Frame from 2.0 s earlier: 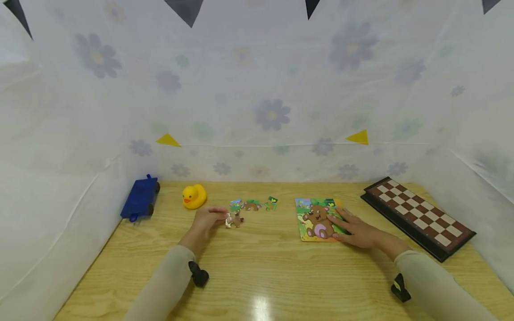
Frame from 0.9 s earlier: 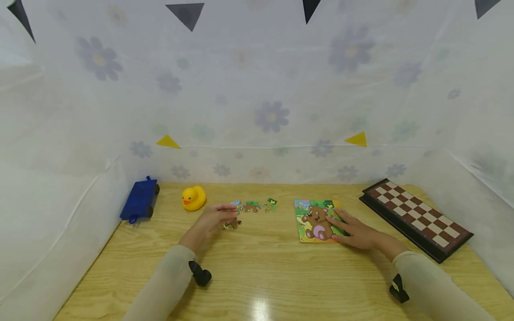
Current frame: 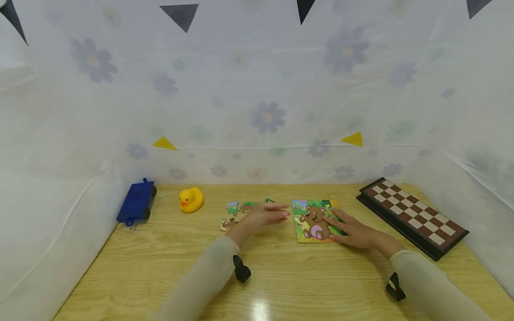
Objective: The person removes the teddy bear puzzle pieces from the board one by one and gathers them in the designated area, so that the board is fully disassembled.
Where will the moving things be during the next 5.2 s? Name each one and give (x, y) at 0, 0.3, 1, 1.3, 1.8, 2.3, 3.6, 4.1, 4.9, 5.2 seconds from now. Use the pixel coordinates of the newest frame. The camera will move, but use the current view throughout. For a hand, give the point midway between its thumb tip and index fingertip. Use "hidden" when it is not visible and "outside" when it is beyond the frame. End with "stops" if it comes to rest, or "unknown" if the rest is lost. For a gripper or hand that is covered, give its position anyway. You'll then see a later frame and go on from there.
left hand: (289, 209) (300, 214) (315, 214) (315, 215) (316, 215) (315, 216) (314, 211) (321, 214) stops

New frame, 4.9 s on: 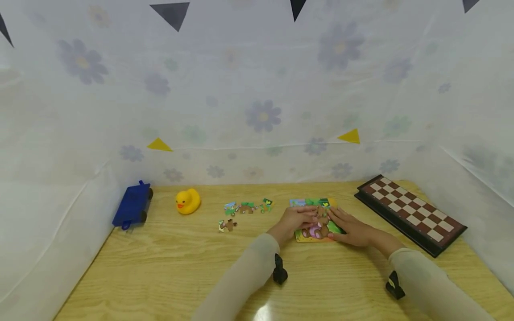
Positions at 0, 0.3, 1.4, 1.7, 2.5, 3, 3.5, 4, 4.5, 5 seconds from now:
brown puzzle piece with bear's chest: (321, 216) (320, 216) (254, 219) (247, 221) stops
left hand: (320, 213) (317, 211) (254, 213) (249, 217) (247, 222) (249, 215) (258, 210) (282, 210) (312, 213) (324, 214)

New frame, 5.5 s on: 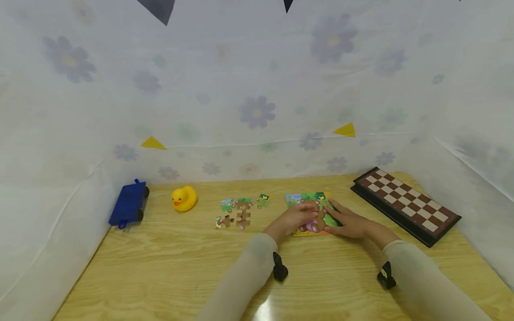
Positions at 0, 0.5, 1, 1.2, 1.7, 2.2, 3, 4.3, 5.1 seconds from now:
green and brown puzzle edge piece: (324, 211) (324, 211) (324, 211) (324, 211) (327, 211) (327, 210) (329, 210) (288, 206) (263, 215)
left hand: (321, 212) (321, 210) (320, 209) (321, 207) (320, 209) (324, 206) (326, 207) (282, 201) (258, 211)

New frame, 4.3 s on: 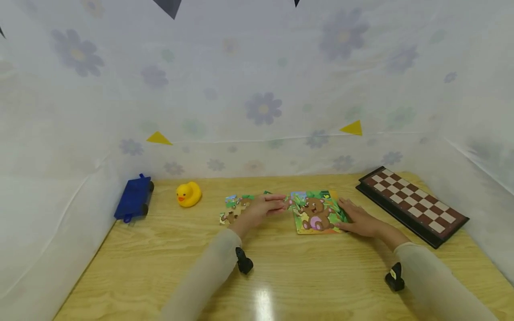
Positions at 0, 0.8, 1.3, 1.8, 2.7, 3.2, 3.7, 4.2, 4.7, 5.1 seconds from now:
green and brown puzzle edge piece: (292, 204) (267, 212) (265, 216) stops
left hand: (287, 199) (262, 208) (261, 209) (265, 203) (300, 209) (305, 217) stops

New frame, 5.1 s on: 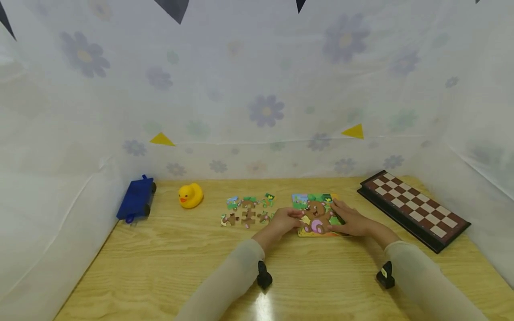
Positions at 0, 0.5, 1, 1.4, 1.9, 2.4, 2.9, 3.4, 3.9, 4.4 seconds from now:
yellow corner puzzle piece with bear's foot: (307, 225) (307, 224) (308, 223) (309, 222) (308, 222) (308, 222) (299, 222) (257, 219) (223, 226) (210, 230)
left hand: (307, 219) (307, 216) (307, 216) (309, 217) (308, 220) (308, 219) (296, 219) (254, 217) (221, 221) (208, 225)

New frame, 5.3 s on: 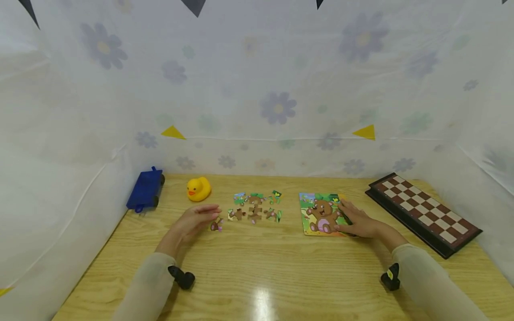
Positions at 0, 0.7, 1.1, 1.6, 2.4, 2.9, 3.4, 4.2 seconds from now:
left hand: (219, 210) (260, 208) (287, 211) (315, 220) (321, 220) (324, 220) stops

